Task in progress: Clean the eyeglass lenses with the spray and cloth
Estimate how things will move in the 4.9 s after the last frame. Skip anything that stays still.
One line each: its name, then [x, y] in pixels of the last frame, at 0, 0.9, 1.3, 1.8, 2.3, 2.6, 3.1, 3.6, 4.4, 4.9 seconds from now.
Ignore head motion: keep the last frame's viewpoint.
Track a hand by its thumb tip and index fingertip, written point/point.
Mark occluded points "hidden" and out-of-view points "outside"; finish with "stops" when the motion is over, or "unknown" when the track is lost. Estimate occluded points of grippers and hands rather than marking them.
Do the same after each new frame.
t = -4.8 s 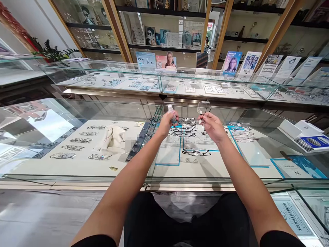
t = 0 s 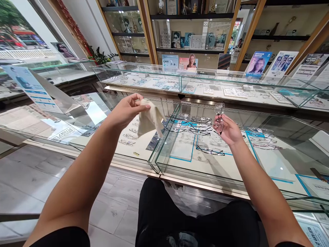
black-framed eyeglasses: [219, 117] [217, 119] [217, 118] [217, 118] [217, 118] [219, 117] [220, 115] [216, 117] [209, 124] [207, 125]
beige cleaning cloth: [150, 119] [160, 142] [161, 142] [155, 141] [161, 126] [180, 110] [192, 119] [199, 115] [204, 118] [202, 122]
left hand: [150, 108]/[142, 103] [151, 134]/[151, 132] [148, 144]/[149, 144] [150, 128]/[150, 128] [168, 110]/[162, 110] [181, 90]/[175, 97] [193, 104]/[184, 109] [199, 104]/[188, 107] [204, 126]/[202, 117] [205, 118]/[206, 118]
right hand: [221, 116]/[220, 118] [219, 117]/[218, 118] [219, 116]/[219, 118] [219, 116]/[218, 118] [219, 116]/[218, 118] [221, 115]/[219, 117] [222, 114]/[221, 116] [218, 117]/[217, 119] [210, 120]/[209, 124] [205, 123]/[204, 127]

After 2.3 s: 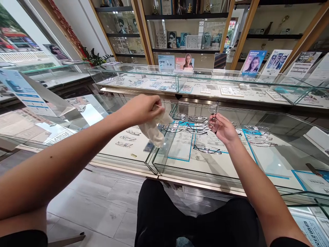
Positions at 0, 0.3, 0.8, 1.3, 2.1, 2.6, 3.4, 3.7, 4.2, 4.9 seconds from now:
black-framed eyeglasses: [213, 117] [215, 116] [216, 114] [212, 116] [205, 123] [203, 125] [203, 125] [202, 122] stops
beige cleaning cloth: [156, 126] [174, 110] [187, 119] [193, 114] [199, 117] [198, 121] [197, 120] [195, 116] [195, 116] [198, 116]
left hand: [163, 110]/[158, 110] [175, 90]/[170, 97] [188, 104]/[180, 109] [195, 103]/[184, 107] [200, 125]/[198, 116] [201, 117]/[202, 118] [202, 118]/[198, 119] [201, 116]/[192, 111] [197, 112]/[190, 115] [201, 118]/[200, 118]
right hand: [215, 115]/[214, 117] [217, 114]/[215, 116] [218, 113]/[216, 115] [214, 116]/[213, 118] [205, 120]/[205, 123] [201, 123]/[200, 127] stops

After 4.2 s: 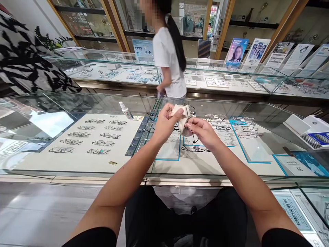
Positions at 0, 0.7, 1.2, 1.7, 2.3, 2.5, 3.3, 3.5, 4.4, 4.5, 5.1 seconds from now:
black-framed eyeglasses: [189, 121] [189, 121] [188, 122] [190, 122] [189, 124] [190, 122] [189, 123] [187, 126] [196, 115] [196, 115] [198, 112]
beige cleaning cloth: [181, 116] [185, 114] [182, 118] [185, 117] [181, 119] [184, 118] [184, 117] [179, 119] [190, 132] [191, 132] [192, 130]
left hand: [183, 110]/[175, 113] [189, 117]/[187, 116] [192, 123]/[184, 120] [187, 121]/[185, 117] [188, 115]/[183, 122] [187, 118]/[184, 119] [193, 123]/[186, 118] [188, 113]/[183, 121] [197, 121]/[187, 131] [197, 123]/[188, 131] [200, 130]/[197, 124]
right hand: [187, 123]/[186, 127] [188, 124]/[186, 127] [188, 126]/[187, 130] [191, 123]/[192, 127] [188, 126]/[189, 131] [190, 123]/[193, 128] [189, 125]/[189, 129] [186, 128]/[184, 132] [196, 116]/[196, 118] stops

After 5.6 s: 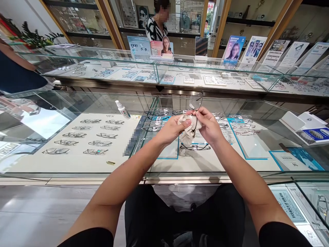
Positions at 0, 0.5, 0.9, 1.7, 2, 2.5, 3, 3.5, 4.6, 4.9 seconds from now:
black-framed eyeglasses: [195, 110] [194, 111] [195, 110] [194, 111] [196, 110] [194, 112] [205, 102] [190, 116] [196, 56] [199, 53]
beige cleaning cloth: [188, 128] [185, 124] [187, 123] [183, 124] [186, 126] [183, 123] [166, 127] [167, 133] [149, 63] [149, 59]
left hand: [194, 121]/[192, 123] [192, 117]/[191, 118] [196, 124]/[192, 119] [193, 121]/[190, 118] [193, 125]/[192, 121] [188, 114]/[188, 119] [170, 97]/[166, 115] [191, 124]/[182, 99] [189, 76]/[163, 43] [193, 73]/[167, 39]
right hand: [195, 113]/[196, 116] [193, 115]/[194, 118] [193, 114]/[193, 115] [191, 116]/[189, 117] [195, 112]/[195, 115] [192, 114]/[193, 116] [206, 105]/[205, 108] [196, 115]/[198, 120] [214, 86]/[222, 55] [219, 76]/[230, 43]

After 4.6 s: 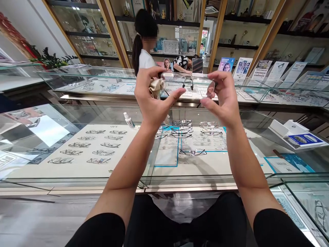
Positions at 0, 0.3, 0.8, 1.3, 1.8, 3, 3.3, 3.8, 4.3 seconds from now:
black-framed eyeglasses: [189, 82] [191, 81] [188, 76] [190, 77] [191, 78] [193, 79] [193, 79] [192, 76] [188, 77]
beige cleaning cloth: [156, 87] [157, 85] [157, 84] [158, 86] [160, 88] [164, 90] [164, 90] [163, 88] [158, 92]
left hand: [185, 95]/[166, 74] [187, 93]/[169, 72] [185, 98]/[167, 70] [186, 92]/[173, 71] [190, 94]/[174, 73] [187, 85]/[173, 71] [189, 87]/[173, 71] [185, 86]/[172, 68] [182, 87]/[163, 62]
right hand: [201, 102]/[207, 81] [203, 96]/[210, 75] [200, 90]/[205, 74] [204, 87]/[207, 71] [204, 88]/[209, 73] [207, 89]/[212, 75] [207, 89]/[211, 76] [207, 88]/[213, 74] [204, 92]/[210, 74]

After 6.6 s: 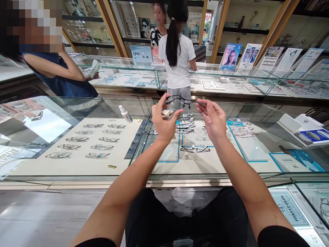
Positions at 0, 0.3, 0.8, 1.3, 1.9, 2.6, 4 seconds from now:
black-framed eyeglasses: [184, 102] [184, 103] [184, 103] [186, 107] [190, 112] [190, 107] [210, 110]
beige cleaning cloth: [168, 115] [167, 116] [165, 115] [168, 115] [173, 125] [176, 120] [189, 126]
left hand: [183, 112]/[166, 94] [183, 111]/[168, 93] [183, 109]/[168, 93] [186, 113]/[176, 94] [190, 118]/[185, 99] [191, 113]/[189, 115] [209, 110]/[208, 112]
right hand: [207, 103]/[202, 102] [208, 101]/[201, 102] [206, 101]/[201, 103] [197, 108]/[195, 108] [192, 114]/[192, 117] [194, 109]/[192, 111] [215, 110]/[214, 114]

